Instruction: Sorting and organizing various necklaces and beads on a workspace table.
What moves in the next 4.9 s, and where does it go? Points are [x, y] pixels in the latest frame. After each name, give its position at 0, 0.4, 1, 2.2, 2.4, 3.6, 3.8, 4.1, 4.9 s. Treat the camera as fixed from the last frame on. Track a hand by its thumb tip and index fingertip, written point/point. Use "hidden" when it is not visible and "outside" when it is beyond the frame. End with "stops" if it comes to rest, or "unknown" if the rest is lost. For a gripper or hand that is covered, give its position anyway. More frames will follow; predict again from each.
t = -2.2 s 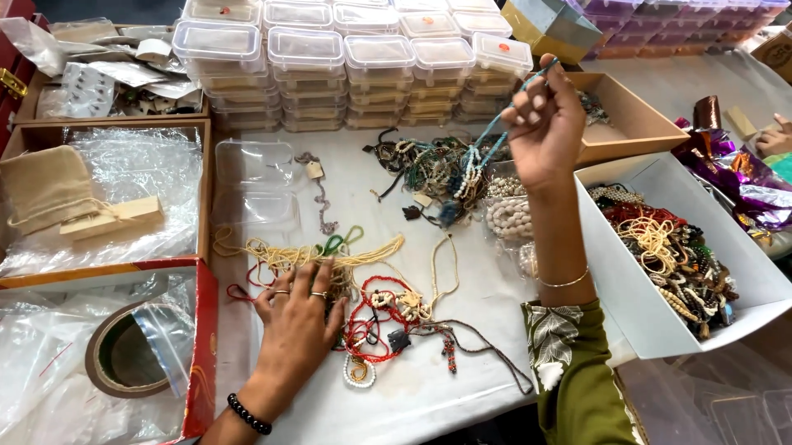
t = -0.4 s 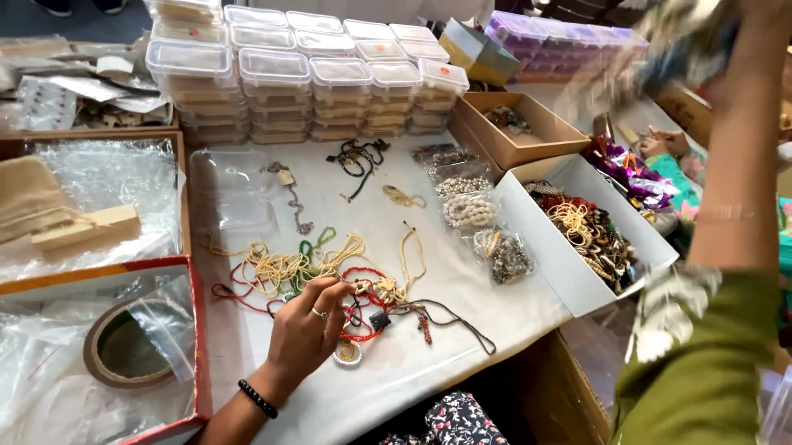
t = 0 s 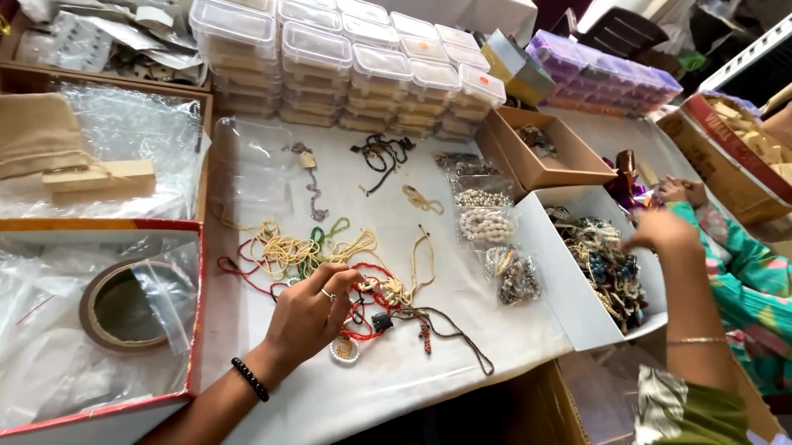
black cord necklace: [381, 153] [381, 153] [398, 172] [619, 159] [683, 191] hidden hidden hidden hidden
small gold bead strand: [363, 284] [365, 276] [368, 278] [395, 126] [369, 157] [351, 157] stops
short cream bead strand: [421, 199] [421, 199] [421, 199] [421, 199] [421, 199] [358, 182] [345, 178] stops
left hand: [349, 291]/[358, 277] [347, 284]/[358, 273] [358, 288]/[369, 277] [415, 95]/[409, 96] [378, 136]/[379, 135] [359, 145]/[368, 149] [341, 179]/[348, 180] [356, 177]/[359, 173] [352, 175]/[357, 169]
right hand: [614, 242]/[621, 210] [399, 142]/[405, 132] [391, 137]/[394, 147] [637, 127]/[628, 138] [681, 172]/[682, 179] [383, 207]/[371, 197] [402, 194]/[394, 189] [435, 152]/[434, 146] [420, 181]/[417, 169]

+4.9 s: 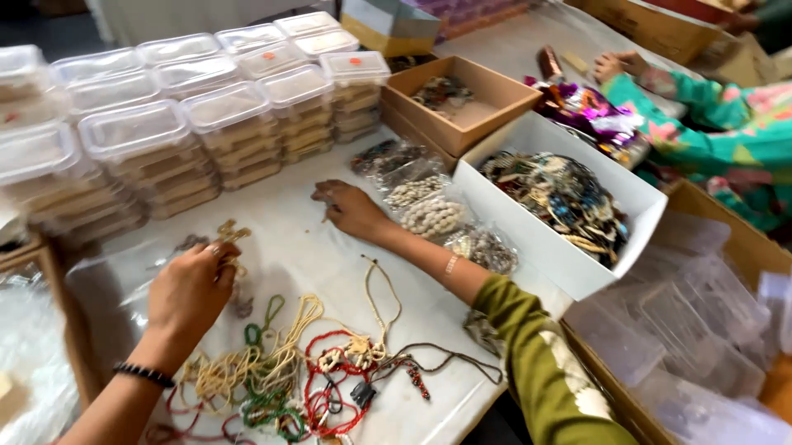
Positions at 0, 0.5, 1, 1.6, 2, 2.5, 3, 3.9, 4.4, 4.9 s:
short cream bead strand: [235, 266] [223, 275] [236, 271] [258, 292] [246, 290] [236, 293] [240, 290] [220, 272] [248, 209] [222, 218]
left hand: [233, 266]/[237, 253] [224, 263]/[231, 253] [243, 278]/[259, 268] [249, 286]/[257, 277] [242, 283]/[246, 279] [238, 288]/[238, 282] [241, 289]/[241, 283] [225, 256]/[240, 239] [223, 266]/[220, 249] [260, 263]/[262, 220]
right hand: [328, 211]/[319, 200] [297, 262]/[280, 246] [306, 199]/[306, 187] [283, 203]/[306, 145] [302, 159]/[322, 154] [329, 182]/[318, 153] [321, 173]/[319, 152] [286, 228]/[263, 208] [263, 194]/[264, 189] [258, 173]/[247, 181]

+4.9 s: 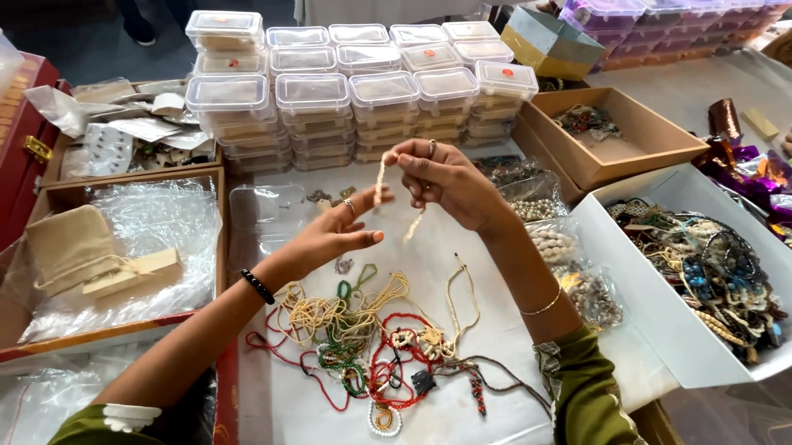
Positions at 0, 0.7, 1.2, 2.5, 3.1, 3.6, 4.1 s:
short cream bead strand: [384, 183] [377, 194] [376, 203] [370, 204] [423, 195] [435, 195] [447, 196]
grey-purple bead strand with tag: [339, 257] [339, 257] [339, 257] [339, 257] [325, 214] [330, 211] [361, 210]
left hand: [380, 233]/[390, 198] [320, 184]/[358, 192] [334, 181]/[372, 206] [358, 198]/[369, 209] [323, 252]/[342, 250] [348, 238]/[344, 234] [360, 220]/[358, 210]
right hand: [409, 155]/[396, 160] [393, 196]/[391, 189] [390, 200]/[390, 194] [368, 213]/[367, 189] [420, 191]/[417, 170] [428, 203]/[414, 177] [379, 202]/[374, 197]

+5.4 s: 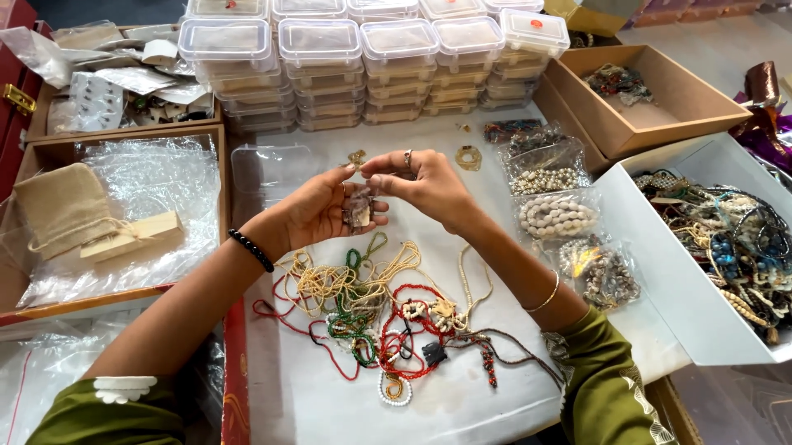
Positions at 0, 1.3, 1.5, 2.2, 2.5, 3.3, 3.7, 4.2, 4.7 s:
small gold bead strand: [356, 158] [356, 158] [356, 158] [358, 175] [347, 165] [377, 133] [384, 126] [388, 136] [388, 136]
grey-purple bead strand with tag: [359, 209] [440, 130] [435, 132] [433, 140] stops
dark green bead necklace: [354, 324] [354, 324] [354, 324] [354, 324] [354, 324] [354, 324] [349, 346] [350, 243] [359, 159]
left hand: [351, 164]/[377, 191] [337, 138]/[364, 159] [333, 136]/[363, 160] [323, 144]/[339, 152] [317, 154]/[357, 180] [354, 170]/[361, 174] [355, 280]/[354, 261] [368, 183]/[369, 186] [342, 145]/[353, 191]
right hand: [378, 178]/[369, 167] [438, 137]/[433, 133] [443, 136]/[434, 130] [366, 164]/[360, 151] [361, 146]/[357, 131] [367, 178]/[357, 168] [389, 139]/[382, 130] [372, 226]/[379, 224] [386, 123]/[369, 117]

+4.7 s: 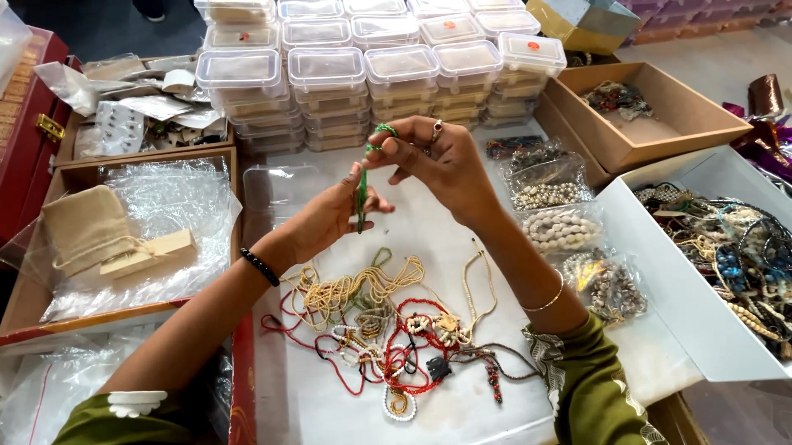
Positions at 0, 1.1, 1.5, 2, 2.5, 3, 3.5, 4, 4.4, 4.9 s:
dark green bead necklace: [366, 176] [369, 218] [364, 221] [365, 221] [364, 221] [361, 226] [359, 221] [355, 166] [351, 159] [351, 159]
long cream bead necklace: [353, 287] [353, 287] [353, 287] [353, 287] [353, 287] [353, 287] [353, 287] [353, 287] [353, 287] [360, 236]
left hand: [353, 162]/[364, 205] [353, 183]/[383, 203] [358, 186]/[381, 186] [349, 181]/[384, 203] [345, 183]/[379, 204] [345, 182]/[376, 205] [367, 213]/[373, 209] [354, 153]/[362, 146] [375, 168]/[380, 178] [358, 188]/[389, 215]
right hand: [392, 143]/[377, 137] [375, 213]/[377, 211] [355, 212]/[351, 208] [368, 196]/[360, 186] [381, 189]/[374, 183] [360, 208]/[358, 197] [406, 145]/[405, 131] [448, 150]/[444, 134] [381, 255]/[369, 249] [387, 198]/[380, 190]

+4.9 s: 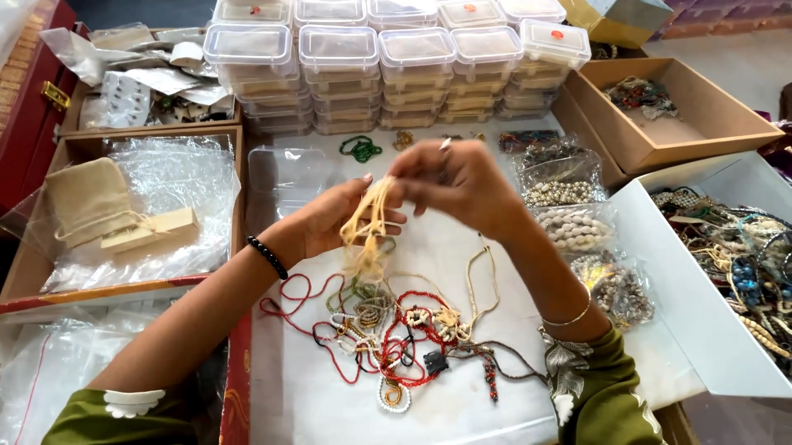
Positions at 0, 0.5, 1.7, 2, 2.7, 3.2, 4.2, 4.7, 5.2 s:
long cream bead necklace: [369, 225] [398, 222] [737, 241] stops
light green bead strand: [353, 293] [353, 293] [417, 233] [407, 212] [438, 183] [396, 196] [374, 166] [391, 150] [398, 152]
left hand: [369, 175]/[398, 204] [371, 178]/[395, 205] [402, 201]/[401, 203] [381, 163]/[401, 182] [408, 210]/[411, 200] [379, 166]/[397, 167] [352, 158]/[391, 144] [362, 163]/[399, 154] [371, 158]/[405, 155]
right hand: [399, 188]/[392, 179] [418, 183]/[416, 168] [427, 203]/[425, 160] [410, 170]/[405, 162] [431, 130]/[427, 122] [410, 157]/[411, 156] [419, 181]/[416, 161] [422, 176]/[415, 169] [416, 168]/[417, 160]

